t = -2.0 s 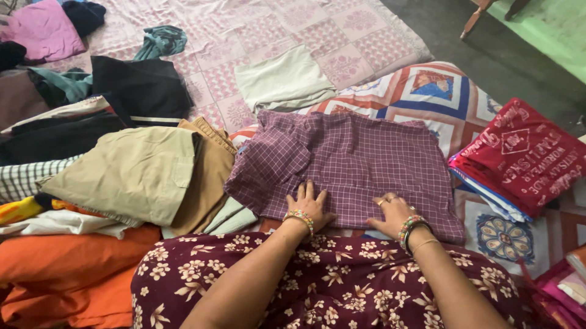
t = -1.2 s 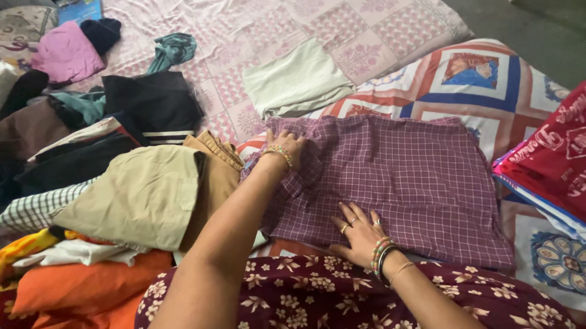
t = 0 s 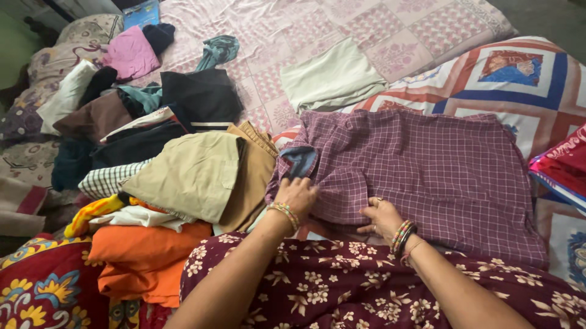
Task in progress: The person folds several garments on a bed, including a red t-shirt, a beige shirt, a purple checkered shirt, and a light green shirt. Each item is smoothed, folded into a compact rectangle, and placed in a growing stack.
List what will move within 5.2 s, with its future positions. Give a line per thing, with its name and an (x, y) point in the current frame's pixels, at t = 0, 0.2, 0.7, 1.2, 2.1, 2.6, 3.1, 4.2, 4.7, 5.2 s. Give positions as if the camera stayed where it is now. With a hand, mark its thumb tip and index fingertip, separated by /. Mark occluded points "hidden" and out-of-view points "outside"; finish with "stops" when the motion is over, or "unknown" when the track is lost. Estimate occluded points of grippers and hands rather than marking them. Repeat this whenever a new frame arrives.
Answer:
purple checkered shirt: (412, 178) (411, 180) (405, 178) (405, 178) (407, 179) (408, 177) (401, 186) (390, 199) stops
left hand: (303, 208)/(313, 190) (280, 181)/(284, 175) (267, 187)/(268, 176) (276, 188)/(278, 178) (323, 167)/(320, 167) (387, 136)/(385, 133) (404, 138)/(406, 133) (331, 160)/(331, 155) (341, 192)/(337, 188) (312, 172)/(303, 153)
right hand: (361, 207)/(363, 199) (355, 214)/(354, 206) (341, 214)/(351, 212) (337, 226)/(339, 197) (340, 246)/(334, 220) (350, 207)/(350, 195) (426, 164)/(417, 161) (501, 200)/(503, 198) (510, 196)/(517, 193) (428, 193)/(445, 162)

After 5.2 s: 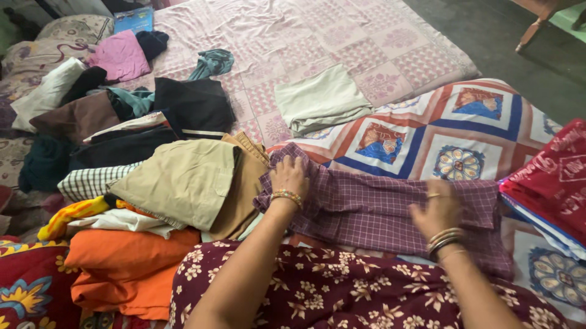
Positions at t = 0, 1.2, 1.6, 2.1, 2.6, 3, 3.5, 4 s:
purple checkered shirt: (380, 212) (388, 216) (381, 212) (367, 209) (374, 213) (374, 210) (389, 205) (384, 211)
left hand: (305, 180)/(298, 161) (285, 155)/(272, 148) (266, 146)/(266, 143) (335, 174)/(338, 169) (352, 208)/(349, 184) (354, 214)/(352, 188) (298, 185)/(295, 177) (285, 180)/(286, 176)
right hand: (412, 207)/(428, 180) (350, 223)/(346, 198) (350, 224)/(354, 193) (418, 184)/(417, 175) (443, 185)/(449, 180) (421, 192)/(448, 173) (366, 236)/(372, 211) (301, 212)/(310, 194)

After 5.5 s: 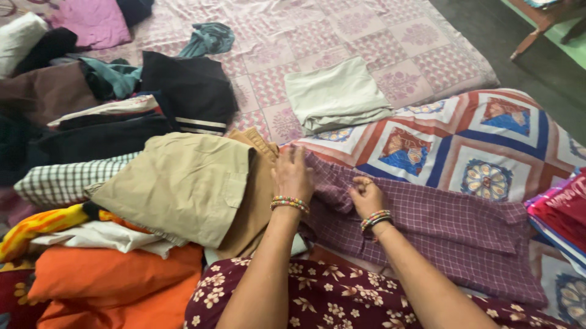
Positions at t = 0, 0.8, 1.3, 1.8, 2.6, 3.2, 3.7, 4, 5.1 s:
purple checkered shirt: (417, 224) (391, 210) (401, 207) (402, 211) (362, 195) (358, 200) (350, 198) (356, 198) (368, 196)
left hand: (307, 170)/(303, 150) (351, 200)/(346, 191) (373, 221)/(371, 210) (381, 221)/(380, 210) (378, 217)/(381, 208) (397, 218)/(413, 195) (385, 208)/(383, 202) (432, 233)/(423, 211) (326, 197)/(329, 183)
right hand: (352, 188)/(356, 179) (483, 228)/(501, 220) (487, 224)/(523, 233) (475, 208)/(487, 202) (388, 218)/(390, 200) (414, 227)/(417, 205) (422, 212)/(435, 199) (427, 209)/(426, 211) (373, 233)/(377, 199)

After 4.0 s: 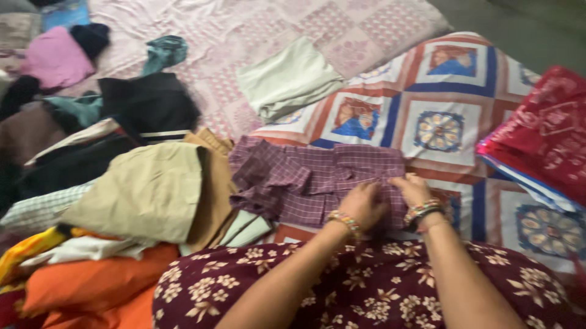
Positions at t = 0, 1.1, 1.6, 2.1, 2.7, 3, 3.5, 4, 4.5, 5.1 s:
purple checkered shirt: (316, 183) (323, 180) (325, 185) (326, 185) (475, 138) outside outside outside outside (542, 157)
left hand: (386, 204)/(377, 183) (284, 189)/(286, 174) (322, 185)/(302, 163) (294, 179)/(283, 183) (386, 141)/(379, 129) (554, 69)/(568, 32) (554, 77)/(574, 73) (575, 87)/outside (580, 144)/(580, 107) (350, 213)/(341, 192)
right hand: (390, 179)/(391, 181) (328, 214)/(326, 181) (336, 204)/(339, 173) (347, 191)/(362, 169) (459, 165)/(458, 145) outside/(576, 137) (531, 157)/(517, 154) (512, 160)/(501, 163) (506, 154)/(500, 154) (364, 203)/(355, 186)

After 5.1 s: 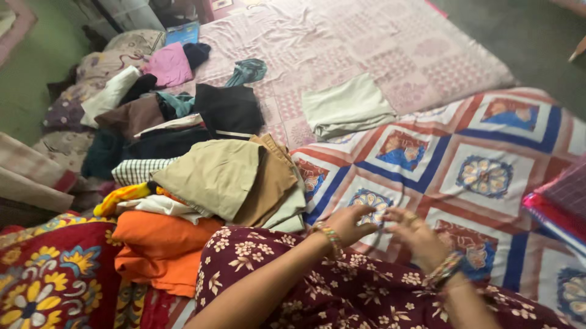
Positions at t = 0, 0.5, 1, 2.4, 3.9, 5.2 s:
light green buttoned shirt: (291, 208) (291, 208) (268, 217) (322, 218) (333, 216) (349, 222)
left hand: (377, 229)/(373, 210) (360, 230)/(359, 220) (300, 201)/(300, 195) (311, 186)/(320, 173) (315, 179)/(323, 166) (341, 183)/(348, 182)
right hand: (392, 224)/(386, 209) (349, 244)/(351, 217) (332, 241)/(334, 226) (388, 193)/(379, 181) (341, 236)/(346, 222) (391, 212)/(384, 196)

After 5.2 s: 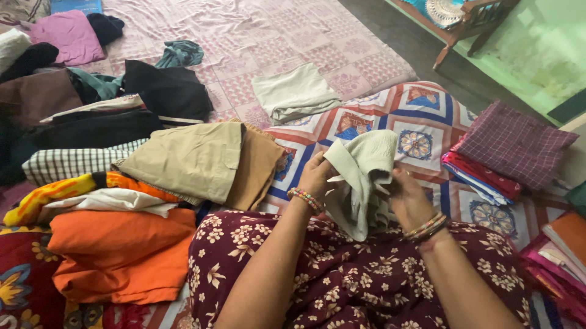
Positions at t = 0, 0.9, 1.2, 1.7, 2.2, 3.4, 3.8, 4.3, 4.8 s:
light green buttoned shirt: (362, 183) (371, 188) (371, 198) (385, 197) (391, 201) (358, 210) (384, 209) (364, 220) (385, 218)
left hand: (334, 157)/(338, 157) (348, 187)/(354, 189) (342, 169)/(332, 152) (353, 184)/(362, 180) (360, 192)/(348, 161) (355, 203)/(356, 175) (356, 202)/(348, 190) (369, 196)/(367, 191) (370, 193)/(355, 196)
right hand: (395, 170)/(380, 161) (419, 155)/(415, 152) (411, 164)/(401, 152) (413, 167)/(405, 141) (421, 162)/(406, 148) (368, 179)/(360, 180) (415, 154)/(416, 157) (370, 205)/(353, 194) (420, 181)/(406, 179)

